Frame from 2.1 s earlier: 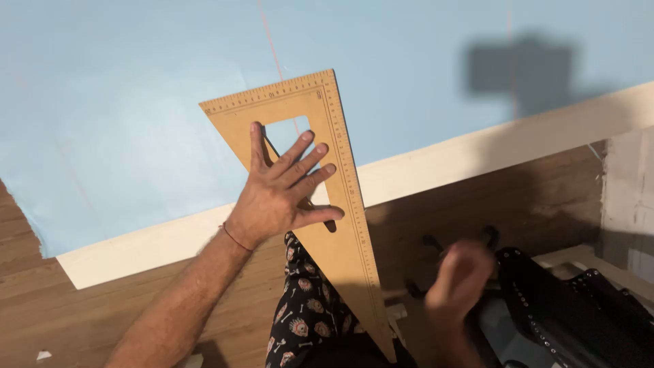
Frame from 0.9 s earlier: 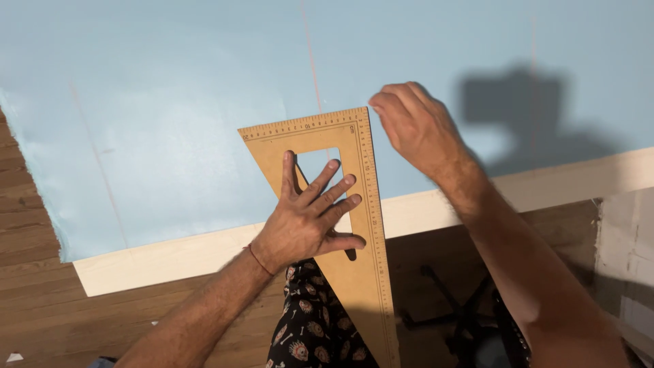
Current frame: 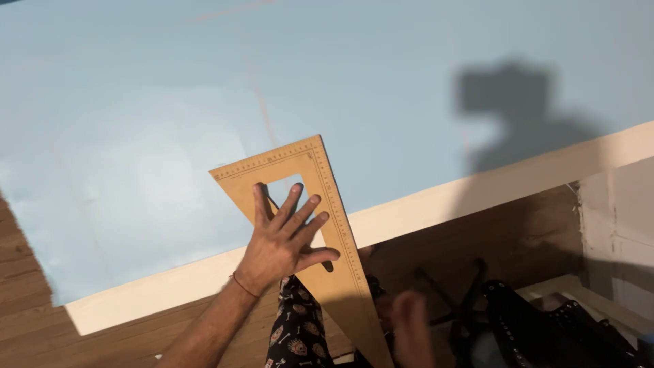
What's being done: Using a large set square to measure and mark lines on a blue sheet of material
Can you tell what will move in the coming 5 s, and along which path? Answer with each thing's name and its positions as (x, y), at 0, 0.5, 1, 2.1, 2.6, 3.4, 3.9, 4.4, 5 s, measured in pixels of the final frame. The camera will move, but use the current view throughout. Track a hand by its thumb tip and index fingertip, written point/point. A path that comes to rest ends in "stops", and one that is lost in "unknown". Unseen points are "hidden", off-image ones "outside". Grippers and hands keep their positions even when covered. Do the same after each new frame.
large tan set square: (322, 229) (336, 176) (332, 172) (338, 191) (340, 195) (347, 199) (336, 195) (306, 169) (326, 151)
small pink marking chalk: (379, 213) (405, 275) (402, 280) (407, 297) (395, 119) (351, 86) (367, 190) (378, 259) (396, 255)
left hand: (341, 259)/(328, 212) (357, 204)/(341, 153) (353, 203)/(336, 154) (357, 223)/(340, 173) (359, 221)/(344, 172) (367, 224)/(349, 177) (359, 217)/(341, 175) (321, 191)/(306, 149) (345, 181)/(331, 131)
right hand: (397, 306)/(398, 298) (407, 281)/(409, 275) (404, 286)/(407, 281) (410, 305)/(410, 300) (404, 123)/(402, 123) (362, 79)/(356, 84) (419, 102)/(423, 97) (380, 262)/(381, 256) (398, 260)/(399, 256)

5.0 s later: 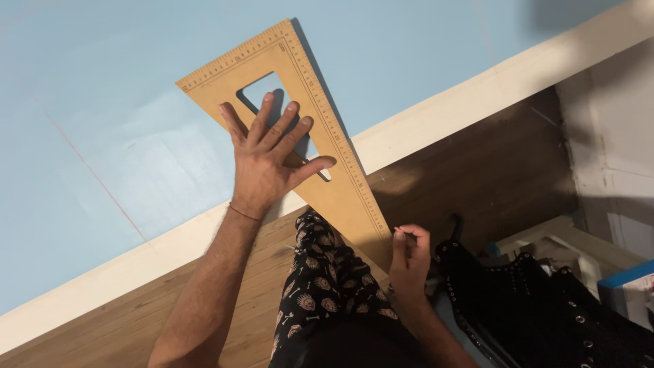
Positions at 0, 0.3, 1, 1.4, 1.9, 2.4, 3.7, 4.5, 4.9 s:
large tan set square: (311, 138) (312, 143) (314, 159) (315, 163) (319, 165) (322, 170) (349, 175) (346, 176) (328, 186)
small pink marking chalk: (398, 229) (399, 236) (405, 253) (407, 259) (410, 260) (411, 264) (344, 54) (333, 65) (370, 152)
left hand: (335, 164)/(313, 114) (338, 168)/(314, 119) (341, 195)/(316, 139) (342, 201)/(324, 140) (344, 187)/(328, 141) (346, 193)/(329, 147) (376, 194)/(360, 154) (371, 198)/(357, 159) (349, 206)/(331, 162)
right hand: (400, 233)/(401, 230) (402, 242)/(403, 236) (408, 259)/(407, 256) (410, 266)/(412, 261) (413, 267)/(414, 264) (414, 271)/(416, 266) (347, 51)/(347, 50) (335, 60)/(339, 63) (416, 255)/(414, 256)

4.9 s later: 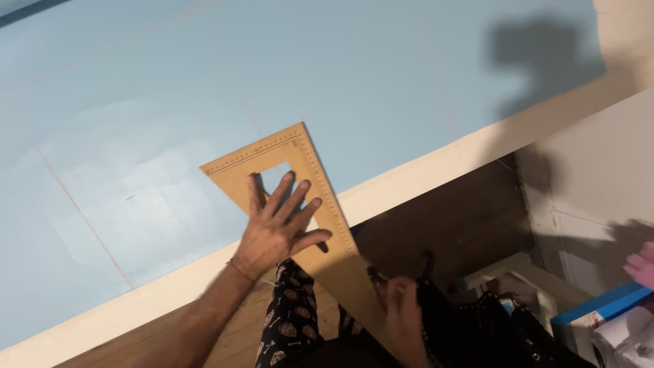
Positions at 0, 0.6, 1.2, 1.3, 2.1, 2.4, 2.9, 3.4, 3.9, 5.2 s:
large tan set square: (312, 217) (303, 200) (302, 194) (301, 194) (304, 209) (307, 212) (315, 217) (330, 221) (331, 223) (300, 157)
small pink marking chalk: (355, 188) (387, 279) (388, 276) (387, 277) (388, 293) (387, 296) (334, 118) (319, 112) (326, 110) hidden
left hand: (333, 239)/(320, 197) (323, 227)/(310, 177) (322, 220)/(306, 169) (321, 220)/(306, 170) (322, 236)/(309, 185) (324, 238)/(311, 187) (333, 241)/(319, 186) (347, 246)/(333, 191) (350, 242)/(334, 201) (313, 166)/(303, 127)
right hand: (392, 288)/(390, 288) (388, 284)/(388, 279) (387, 283)/(387, 276) (387, 284)/(386, 278) (390, 300)/(389, 294) (390, 303)/(389, 296) (339, 118)/(336, 117) (334, 104)/(323, 109) (328, 109)/(331, 108) (370, 225)/(368, 222)

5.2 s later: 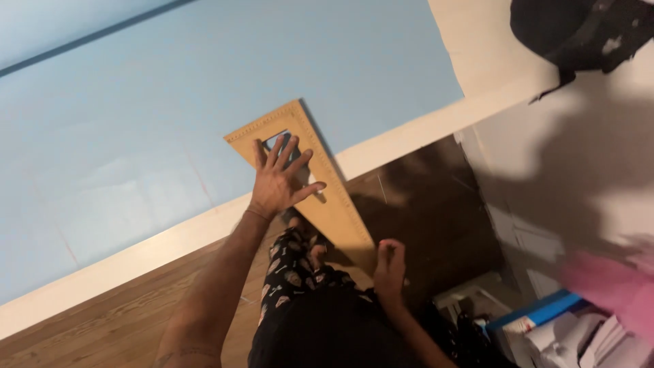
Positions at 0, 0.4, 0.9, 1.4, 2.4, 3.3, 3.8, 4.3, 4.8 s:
large tan set square: (312, 179) (317, 194) (307, 201) (305, 202) (308, 229) (321, 234) (331, 237) (334, 237) (327, 237)
small pink marking chalk: hidden hidden hidden hidden hidden (311, 135) (332, 131) (335, 138) (329, 138)
left hand: (324, 186)/(312, 149) (339, 209)/(322, 159) (346, 239)/(307, 161) (350, 242)/(302, 164) (347, 263)/(302, 191) (365, 265)/(321, 193) (377, 266)/(335, 196) (379, 269)/(339, 199) (372, 272)/(331, 199)
right hand: (385, 246)/(383, 243) (394, 281)/(393, 279) (397, 314)/(395, 308) (393, 315)/(391, 308) (398, 345)/(396, 339) (317, 132)/(318, 134) (335, 131)/(337, 131) (338, 137)/(339, 135) (331, 139)/(334, 139)

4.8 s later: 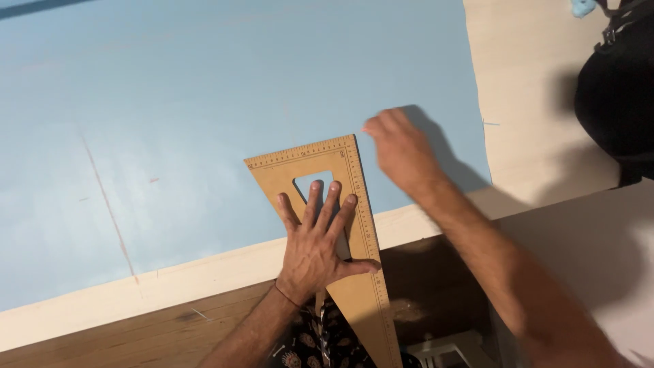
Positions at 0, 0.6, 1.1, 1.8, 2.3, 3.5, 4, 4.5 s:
large tan set square: (343, 231) (318, 208) (326, 192) (328, 206) (333, 211) (363, 226) (376, 242) outside
small pink marking chalk: (365, 129) hidden hidden hidden hidden (386, 121) (430, 131) hidden
left hand: (381, 274)/(356, 194) (357, 248)/(328, 168) (360, 222)/(334, 152) (362, 232)/(336, 165) (367, 238)/(340, 170) (398, 252)/(373, 183) (414, 268)/(394, 195) outside/(341, 349)
right hand: (367, 130)/(370, 131) (379, 306)/(378, 302) (388, 296)/(388, 291) (390, 310)/(389, 308) (394, 313)/(394, 311) (405, 126)/(393, 122) (430, 150)/(435, 143) unknown

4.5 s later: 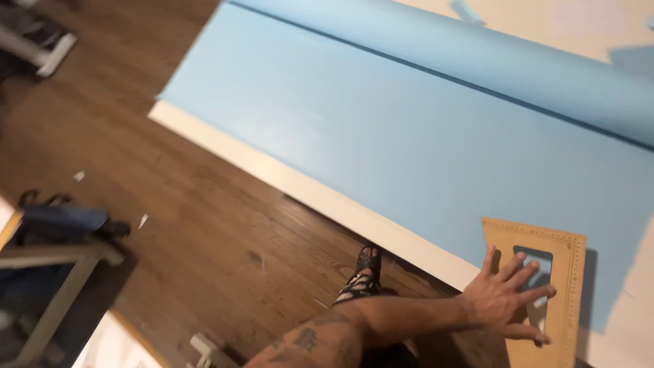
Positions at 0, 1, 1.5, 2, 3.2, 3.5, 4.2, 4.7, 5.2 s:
large tan set square: (544, 312) (169, 80) (173, 77) (175, 77) (180, 64) (177, 68) stops
left hand: (541, 329)/(553, 276) (155, 61)/(127, 41) (148, 57)/(118, 37) (147, 54)/(118, 35) (155, 48)/(128, 27) (154, 54)/(123, 31) stops

